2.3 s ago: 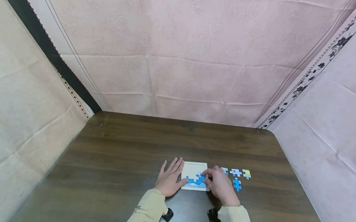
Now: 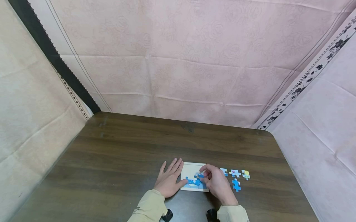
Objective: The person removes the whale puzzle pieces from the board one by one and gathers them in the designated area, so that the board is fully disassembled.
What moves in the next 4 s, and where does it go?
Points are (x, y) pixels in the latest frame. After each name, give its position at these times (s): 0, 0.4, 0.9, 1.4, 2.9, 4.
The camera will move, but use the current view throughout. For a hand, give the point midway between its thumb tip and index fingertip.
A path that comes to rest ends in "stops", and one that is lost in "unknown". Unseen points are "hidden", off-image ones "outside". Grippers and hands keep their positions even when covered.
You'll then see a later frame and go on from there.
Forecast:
blue and white puzzle side piece: (200, 176) (197, 175) (198, 173) (212, 172) (247, 185) (246, 186)
right hand: (200, 176) (198, 173) (201, 173) (214, 169) (250, 184) (249, 185)

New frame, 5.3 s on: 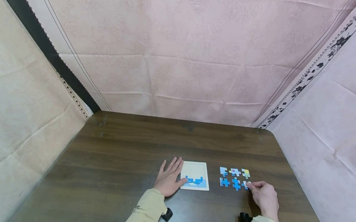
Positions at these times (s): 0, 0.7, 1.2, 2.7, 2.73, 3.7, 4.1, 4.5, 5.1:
right hand: (248, 184) (248, 184) (229, 170) (189, 181) stops

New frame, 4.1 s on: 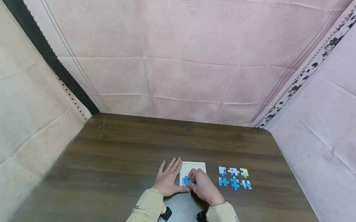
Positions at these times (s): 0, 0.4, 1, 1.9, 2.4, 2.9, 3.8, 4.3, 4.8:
blue puzzle corner piece with pale edge: (186, 181) (187, 180) (186, 181) (185, 182) (185, 181) (202, 178) (225, 193) stops
right hand: (186, 182) (186, 182) (186, 181) (186, 181) (185, 180) (202, 178) (224, 192) stops

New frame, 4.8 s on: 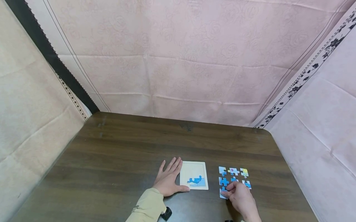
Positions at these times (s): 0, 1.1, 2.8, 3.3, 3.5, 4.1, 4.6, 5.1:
right hand: (223, 193) (222, 192) (192, 182) stops

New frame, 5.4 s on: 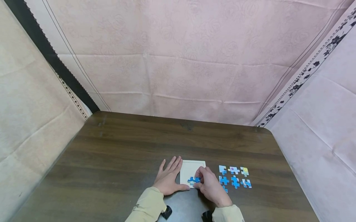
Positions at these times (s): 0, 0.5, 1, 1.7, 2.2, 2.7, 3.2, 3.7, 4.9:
blue whale belly puzzle edge piece: (192, 180) (192, 181) (191, 180) (193, 181) (198, 180) (227, 189) (236, 195) stops
right hand: (194, 182) (193, 181) (193, 180) (194, 180) (200, 180) (229, 187) (239, 194) stops

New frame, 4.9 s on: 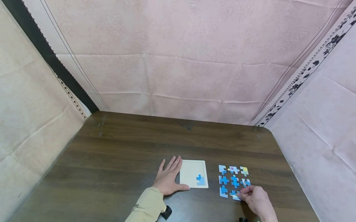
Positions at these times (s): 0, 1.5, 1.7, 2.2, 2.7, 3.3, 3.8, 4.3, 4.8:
right hand: (238, 194) (230, 183) (222, 181) (202, 178) (199, 181) (200, 182) stops

